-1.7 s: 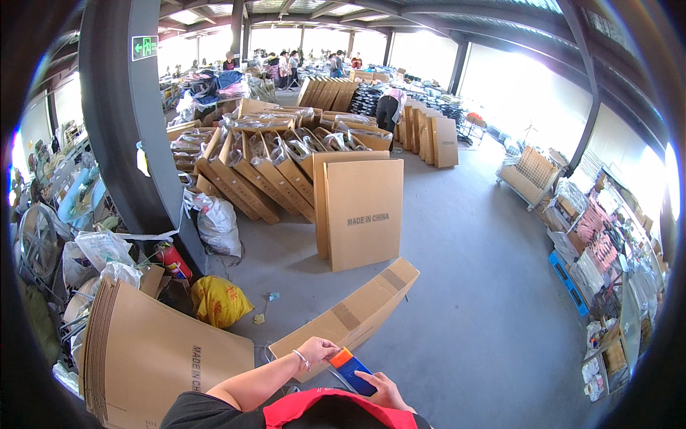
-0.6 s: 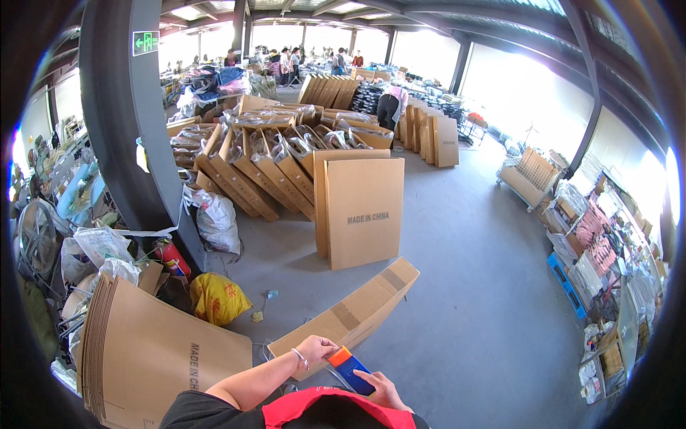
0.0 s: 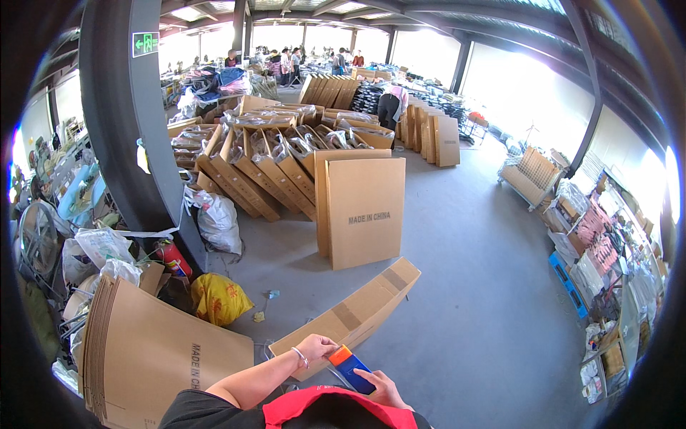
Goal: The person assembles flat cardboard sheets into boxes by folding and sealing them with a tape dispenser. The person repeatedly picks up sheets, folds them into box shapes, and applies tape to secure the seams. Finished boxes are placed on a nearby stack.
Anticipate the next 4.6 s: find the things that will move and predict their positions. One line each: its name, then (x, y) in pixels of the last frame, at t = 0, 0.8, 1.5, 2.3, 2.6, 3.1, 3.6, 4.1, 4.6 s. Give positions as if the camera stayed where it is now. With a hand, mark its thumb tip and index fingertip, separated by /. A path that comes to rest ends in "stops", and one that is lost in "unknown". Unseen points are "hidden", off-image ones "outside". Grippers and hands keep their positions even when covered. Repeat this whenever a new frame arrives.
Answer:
blue and orange tape dispenser: (352, 369) (348, 366) (344, 368) (333, 378) (328, 371) (334, 381) (335, 375) (342, 304) (310, 310)
slim brown cardboard box: (348, 317) (348, 317) (348, 317) (360, 334) (350, 322) (349, 317) (360, 325) (359, 315) (353, 322)
left hand: (335, 347)/(339, 350) (330, 347)/(333, 347) (306, 318)/(306, 320) (304, 349)/(301, 341) (305, 370)/(300, 334) (299, 369)/(302, 335) (312, 375)/(311, 342) (323, 362)/(310, 330) (324, 364)/(309, 338)
right hand: (352, 393)/(356, 371) (350, 391)/(353, 370) (349, 389)/(346, 367) (337, 397)/(333, 377) (332, 392)/(330, 370) (335, 401)/(335, 383) (325, 382)/(334, 376) (355, 324)/(344, 298) (328, 326)/(309, 305)

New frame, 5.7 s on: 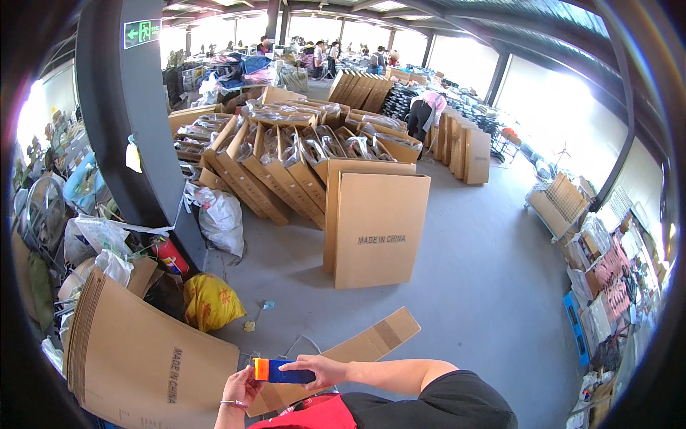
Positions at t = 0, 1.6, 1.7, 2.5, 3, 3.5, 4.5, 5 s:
blue and orange tape dispenser: (282, 371) (281, 376) (281, 376) (277, 377) (277, 386) (275, 383) (393, 294) (437, 310)
slim brown cardboard box: (343, 356) (343, 356) (343, 356) (343, 356) (343, 356) (339, 369) (362, 366) (362, 353)
left hand: (245, 365)/(253, 368) (250, 374)/(253, 375) (250, 374)/(253, 375) (219, 387)/(225, 390) (242, 394)/(248, 394) (250, 379)/(247, 378) (288, 374)/(269, 350) (283, 340)/(280, 319)
right hand: (307, 387)/(279, 367) (307, 390)/(281, 373) (306, 390)/(281, 373) (304, 384)/(277, 375) (303, 392)/(275, 384) (295, 390)/(274, 380) (404, 287)/(401, 282) (450, 311)/(444, 306)

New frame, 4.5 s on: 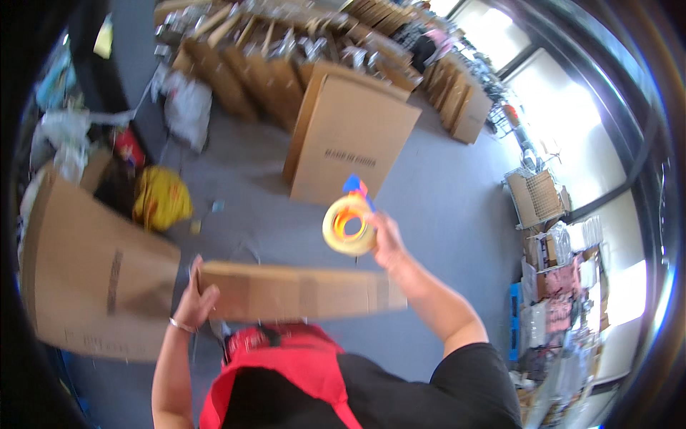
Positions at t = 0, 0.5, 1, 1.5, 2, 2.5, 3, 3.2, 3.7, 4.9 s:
blue and orange tape dispenser: (350, 218) (393, 251) (348, 239) (347, 229) (405, 255) (416, 267) (403, 267) (397, 263) (388, 270) (348, 202)
slim brown cardboard box: (300, 293) (302, 277) (262, 254) (260, 245) (270, 254) (270, 254) (270, 254) (270, 254) (278, 258) (259, 252)
left hand: (215, 290)/(200, 258) (216, 247)/(216, 221) (203, 236)/(174, 210) (208, 227)/(194, 200) (376, 240)/(379, 245) (392, 259)/(394, 260) (359, 258)/(358, 259) (357, 256)/(351, 253) (366, 254)/(362, 229) (299, 246)/(302, 230)
right hand: (365, 213)/(362, 206) (407, 256)/(401, 248) (363, 244)/(359, 239) (363, 234)/(358, 228) (417, 273)/(412, 239) (426, 285)/(422, 259) (417, 282)/(408, 265) (411, 278)/(401, 262) (402, 285)/(393, 268) (347, 209)/(364, 206)

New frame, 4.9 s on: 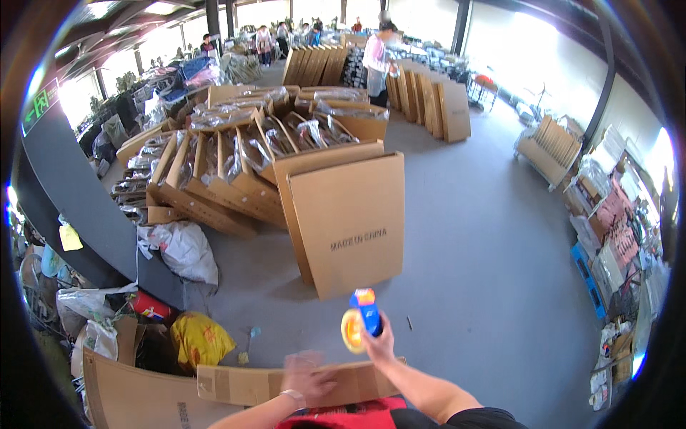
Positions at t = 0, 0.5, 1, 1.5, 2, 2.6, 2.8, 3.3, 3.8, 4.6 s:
blue and orange tape dispenser: (362, 320) (397, 345) (464, 322) (497, 262) (402, 329) (444, 332) (450, 303) (448, 301) (424, 331) (364, 396)
slim brown cardboard box: (300, 386) (319, 383) (423, 343) (456, 240) (320, 243) (311, 249) (330, 239) (363, 237) (369, 237) (369, 237)
left hand: (330, 383)/(327, 365) (235, 358)/(252, 372) (442, 327)/(428, 328) (442, 291)/(440, 254) (304, 239)/(282, 215) (297, 218)/(290, 215) (330, 205)/(323, 202) (347, 203)/(347, 183) (258, 349)/(254, 355) outside
right hand: (363, 330)/(381, 313) (397, 357)/(415, 336) (460, 332)/(468, 325) (476, 280)/(503, 267) (395, 334)/(413, 325) (439, 335)/(448, 331) (446, 306)/(458, 302) (444, 303)/(453, 301) (419, 341)/(429, 324) (361, 405)/(363, 382)

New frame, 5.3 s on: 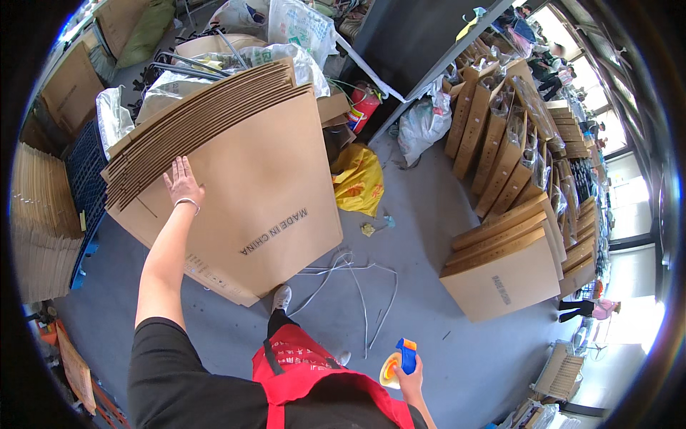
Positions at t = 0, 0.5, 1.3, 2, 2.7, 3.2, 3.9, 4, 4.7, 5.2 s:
blue and orange tape dispenser: (400, 363) (443, 367) outside outside outside (433, 398) (473, 356) (470, 368) (459, 374) (457, 390)
slim brown cardboard box: (249, 202) (337, 280) (382, 394) (405, 386) (392, 382) (399, 366) (419, 359) (420, 353) (430, 365) (403, 357)
left hand: (203, 185)/(183, 154) (283, 304)/(273, 303) (330, 342)/(329, 333) (365, 337)/(374, 325) (335, 388)/(347, 362) (373, 354)/(382, 338) (392, 348)/(418, 342) (397, 351)/(424, 343) (405, 354)/(438, 356) (385, 365)/(419, 360)
right hand: (393, 368)/(417, 357) (443, 374)/(449, 363) outside outside (420, 423)/(420, 416) (430, 398)/(426, 395) (456, 374)/(456, 374) (452, 384)/(454, 376) (426, 387)/(446, 377) (457, 404)/(462, 396)

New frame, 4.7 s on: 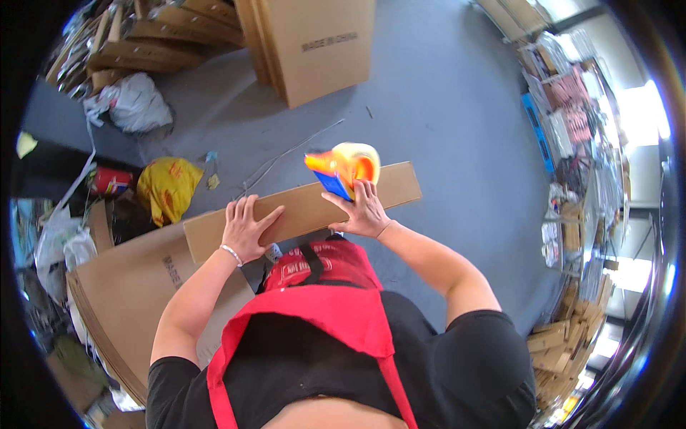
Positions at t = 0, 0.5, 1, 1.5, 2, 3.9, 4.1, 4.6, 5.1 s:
blue and orange tape dispenser: (343, 172) (377, 174) (419, 199) (399, 207) (401, 207) (390, 203) (391, 208) (384, 198) (371, 208)
slim brown cardboard box: (302, 212) (292, 231) (303, 205) (304, 193) (300, 180) (326, 194) (319, 204) (312, 183) (316, 192)
left hand: (268, 245)/(283, 207) (278, 268)/(281, 230) (347, 212)/(363, 179) (373, 184)/(369, 183) (393, 174)/(396, 185) (352, 141)/(352, 146) (356, 150)/(342, 146) (352, 193)/(356, 142) (351, 202)/(371, 166)
right hand: (335, 224)/(329, 196) (399, 184)/(400, 163) (435, 210)/(428, 192) (403, 216)/(400, 207) (393, 229)/(417, 203) (393, 233)/(398, 204) (391, 234)/(396, 207) (385, 227)/(391, 199) (366, 214)/(368, 198)

